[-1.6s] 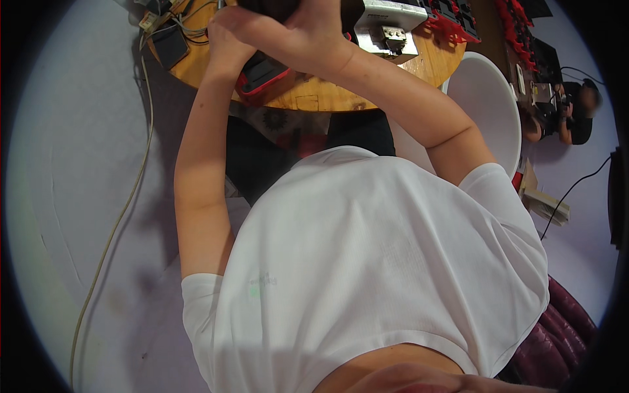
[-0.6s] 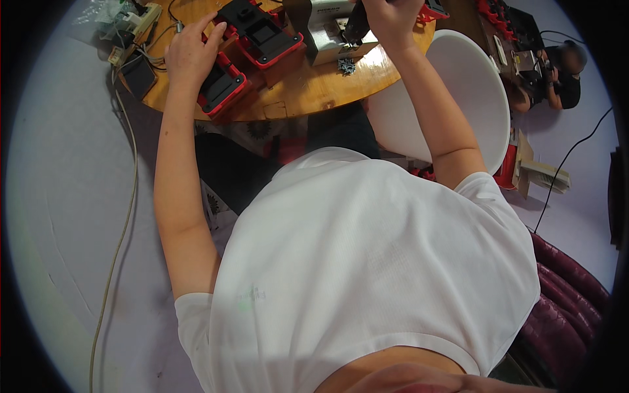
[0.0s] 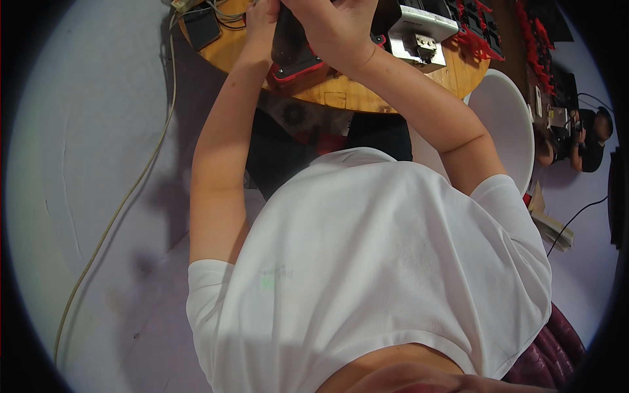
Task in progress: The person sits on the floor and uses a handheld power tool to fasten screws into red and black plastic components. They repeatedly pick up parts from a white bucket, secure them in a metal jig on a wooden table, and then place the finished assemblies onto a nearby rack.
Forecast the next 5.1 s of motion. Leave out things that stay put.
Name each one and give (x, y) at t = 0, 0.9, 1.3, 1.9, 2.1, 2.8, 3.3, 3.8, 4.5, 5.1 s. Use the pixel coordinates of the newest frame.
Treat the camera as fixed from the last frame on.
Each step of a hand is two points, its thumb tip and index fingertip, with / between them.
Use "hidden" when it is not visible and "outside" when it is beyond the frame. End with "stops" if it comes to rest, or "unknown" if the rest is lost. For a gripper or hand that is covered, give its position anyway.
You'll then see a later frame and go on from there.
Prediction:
black electric screwdriver: (292, 29) (445, 34) (444, 43) outside outside outside (444, 38) outside outside outside
right hand: outside outside (457, 8)/(474, 11) outside outside outside outside outside outside outside

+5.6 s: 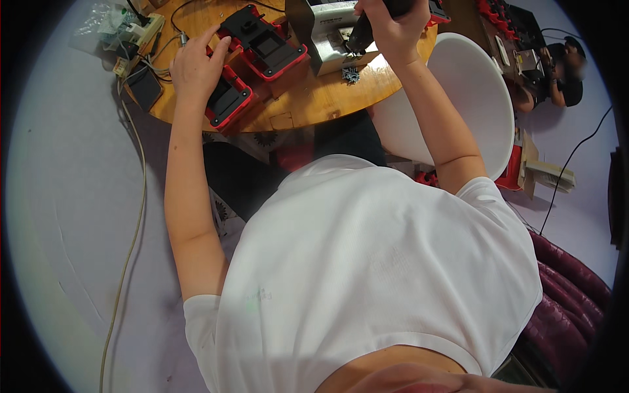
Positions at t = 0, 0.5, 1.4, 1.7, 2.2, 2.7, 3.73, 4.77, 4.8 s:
black electric screwdriver: (368, 25) (286, 11) (178, 36) (229, 24) (372, 24) (195, 29) (158, 41) (281, 56) (283, 54)
red and black plastic assembly: (224, 95) (224, 95) (224, 95) (224, 95) (224, 95) (207, 91) (204, 91) (255, 130) (259, 126)
red and black plastic assembly: (262, 43) (262, 43) (262, 43) (262, 43) (262, 43) (262, 43) (262, 43) (195, 69) (199, 64)
left hand: (227, 40)/(217, 27) (215, 59)/(180, 46) (224, 57)/(188, 51) (222, 59)/(187, 48) (218, 56)/(185, 48) (211, 70)/(183, 63) (219, 70)/(185, 65) (241, 72)/(227, 82) (243, 69)/(227, 82)
right hand: outside outside outside outside outside outside outside (261, 68)/(268, 47) (263, 71)/(272, 49)

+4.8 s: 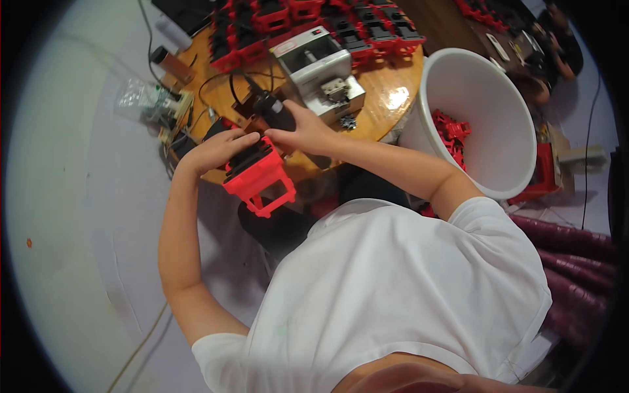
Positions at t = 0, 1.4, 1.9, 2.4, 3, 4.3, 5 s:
red and black plastic assembly: hidden hidden hidden hidden hidden outside (252, 4)
left hand: (254, 135)/(248, 146) (467, 345)/(490, 338) (467, 351)/(494, 357) (468, 347)/(500, 359) (466, 342)/(503, 366) (300, 15)/outside (247, 18)/outside
right hand: (267, 135)/(274, 115) (267, 123)/(276, 111) (267, 123)/(277, 112) (268, 125)/(276, 112) (267, 125)/(276, 115) (263, 138)/(274, 123) (263, 135)/(271, 120)

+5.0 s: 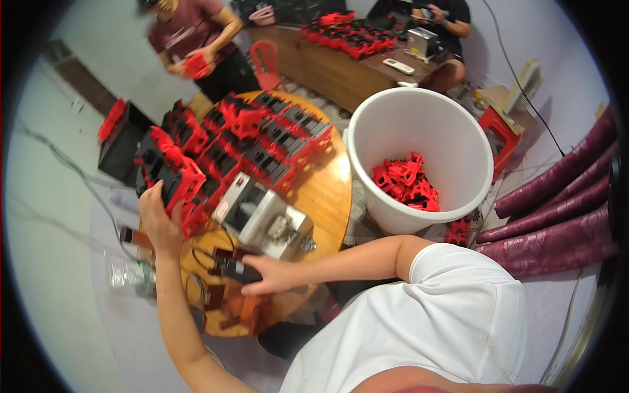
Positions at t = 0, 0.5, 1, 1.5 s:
black electric screwdriver: (246, 273) (261, 255) (287, 241) (278, 256)
red and black plastic assembly: (157, 154) (186, 298) (207, 308) (207, 308)
red and black plastic assembly: (177, 185) (215, 297) (229, 263) (230, 272)
left hand: (180, 199)/(159, 180) (226, 302)/(201, 298) (258, 275)/(231, 261) (254, 300)/(218, 287)
right hand: (245, 292)/(246, 274) (241, 263)/(242, 246) (269, 245)/(254, 217) (260, 264)/(249, 238)

